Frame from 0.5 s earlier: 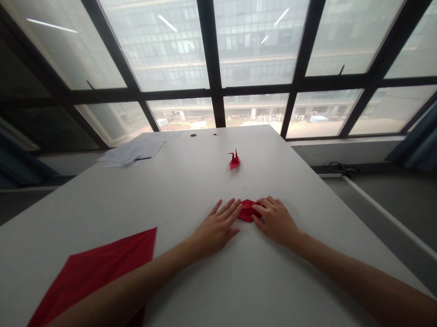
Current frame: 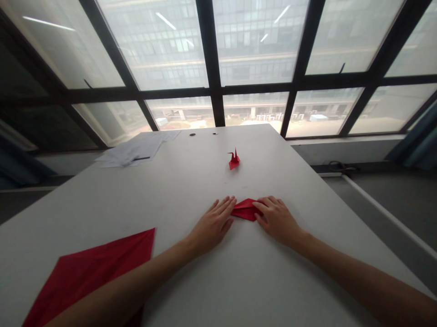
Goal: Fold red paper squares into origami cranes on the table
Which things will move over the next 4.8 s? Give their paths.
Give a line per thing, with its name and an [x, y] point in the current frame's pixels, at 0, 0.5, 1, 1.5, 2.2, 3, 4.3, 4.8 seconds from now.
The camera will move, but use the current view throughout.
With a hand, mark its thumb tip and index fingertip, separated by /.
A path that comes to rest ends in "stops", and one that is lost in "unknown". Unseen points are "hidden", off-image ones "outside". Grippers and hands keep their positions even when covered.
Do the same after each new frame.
left hand: [233, 219]/[237, 202] [231, 219]/[236, 203] [236, 223]/[244, 218] [239, 230]/[249, 214] [237, 224]/[242, 220] [236, 220]/[236, 221] [237, 224]/[244, 215] [239, 241]/[235, 212]
right hand: [257, 214]/[252, 206] [258, 214]/[251, 207] [257, 215]/[250, 210] [253, 219]/[240, 213] [262, 203]/[255, 198] [249, 222]/[251, 223] [245, 232]/[239, 209] [244, 238]/[239, 208]

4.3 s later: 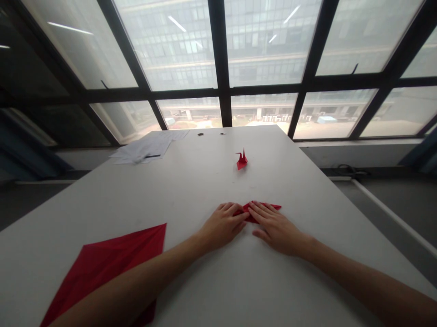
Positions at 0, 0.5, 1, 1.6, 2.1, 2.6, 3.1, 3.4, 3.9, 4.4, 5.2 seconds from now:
partly folded red origami paper: [252, 211] [251, 210] [252, 210] [256, 219] [256, 220] [253, 219] [250, 218] [249, 217] [250, 217] [250, 217] [255, 219]
left hand: [244, 223]/[251, 214] [246, 240]/[243, 212] [252, 236]/[251, 214] [249, 230]/[254, 217] [251, 233]/[256, 217] [250, 232]/[254, 214] [251, 231]/[248, 206] [239, 213]/[233, 195] [241, 218]/[239, 201] [246, 226]/[253, 211] [246, 221]/[250, 221]
right hand: [253, 232]/[246, 208] [251, 238]/[247, 208] [250, 236]/[246, 209] [264, 212]/[262, 212] [263, 215]/[260, 214] [257, 219]/[254, 222] [247, 251]/[250, 220] [248, 251]/[250, 219] [248, 251]/[249, 219] [255, 227]/[248, 217] [261, 216]/[260, 213]

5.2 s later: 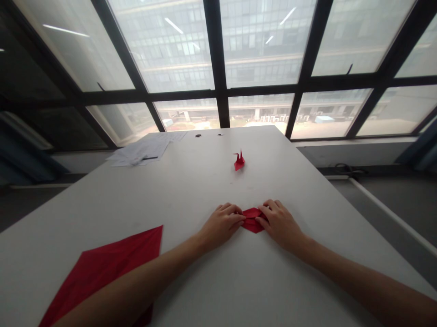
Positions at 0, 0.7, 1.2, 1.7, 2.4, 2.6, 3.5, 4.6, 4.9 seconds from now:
partly folded red origami paper: [253, 220] [253, 221] [250, 215] [250, 211] [248, 214] [249, 215] [250, 212] [252, 217] [256, 220]
left hand: [244, 222]/[248, 222] [244, 219]/[246, 211] [240, 213]/[238, 217] [241, 213]/[240, 209] [244, 224]/[244, 216] [245, 224]/[248, 221] [241, 219]/[251, 218] [253, 245]/[254, 222] [250, 239]/[257, 220]
right hand: [259, 217]/[257, 213] [261, 219]/[254, 208] [256, 218]/[254, 203] [261, 212]/[260, 214] [256, 224]/[254, 218] [255, 224]/[253, 217] [259, 219]/[254, 221] [258, 216]/[263, 226] [261, 211]/[259, 212]

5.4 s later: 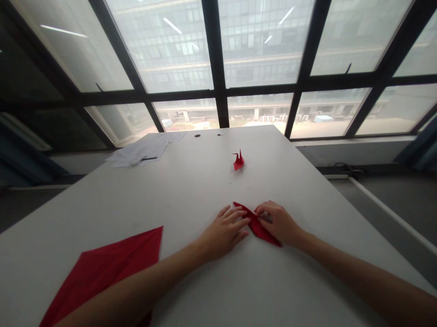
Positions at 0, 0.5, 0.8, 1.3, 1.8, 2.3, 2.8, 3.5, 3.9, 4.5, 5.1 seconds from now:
partly folded red origami paper: [256, 224] [254, 224] [251, 221] [249, 221] [249, 221] [249, 219] [253, 220] [249, 217] [241, 200] [244, 202] [245, 205]
left hand: [248, 233]/[255, 222] [248, 232]/[254, 214] [248, 232]/[252, 215] [244, 224]/[242, 204] [249, 240]/[253, 211] [247, 231]/[245, 206] [247, 230]/[251, 207] [240, 216]/[245, 211] [237, 205]/[238, 205] [240, 205]/[241, 210] [239, 205]/[241, 207]
right hand: [262, 218]/[257, 218] [257, 223]/[257, 228] [253, 229]/[247, 222] [252, 235]/[246, 221] [257, 231]/[245, 219] [249, 240]/[248, 223] [254, 222]/[253, 215] [252, 224]/[245, 215] [253, 204]/[249, 193] [242, 204]/[246, 211] [244, 204]/[245, 208]

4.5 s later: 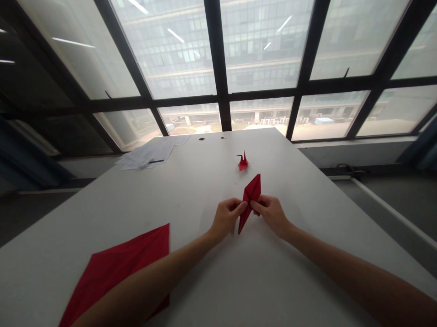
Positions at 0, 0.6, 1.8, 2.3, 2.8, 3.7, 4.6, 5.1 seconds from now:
left hand: [247, 203]/[247, 207] [246, 202]/[247, 205] [244, 206]/[246, 208] [243, 208]/[248, 204] [242, 205]/[232, 188] [247, 210]/[247, 207] stops
right hand: [249, 201]/[252, 208] [251, 201]/[252, 206] [251, 201]/[254, 207] [252, 201]/[255, 205] [250, 208]/[250, 210] [251, 214]/[250, 216] [247, 213]/[245, 214] [249, 205]/[248, 203]

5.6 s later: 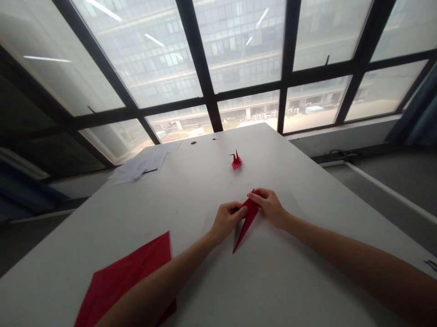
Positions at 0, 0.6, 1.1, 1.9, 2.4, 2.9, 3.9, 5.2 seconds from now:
partly folded red origami paper: [250, 212] [245, 205] [241, 200] [235, 198] [234, 197] [237, 201] [241, 208] [244, 207]
left hand: [249, 207]/[249, 212] [246, 205]/[245, 207] [241, 201]/[243, 200] [237, 199]/[236, 201] [239, 200]/[238, 201] [244, 207]/[244, 207] [246, 217]/[248, 219] [245, 205]/[246, 212]
right hand: [249, 194]/[252, 199] [245, 199]/[244, 201] [244, 205]/[247, 206] [242, 210]/[244, 209] [246, 207]/[242, 208] [250, 201]/[244, 205] [247, 202]/[245, 200] [246, 201]/[251, 210]

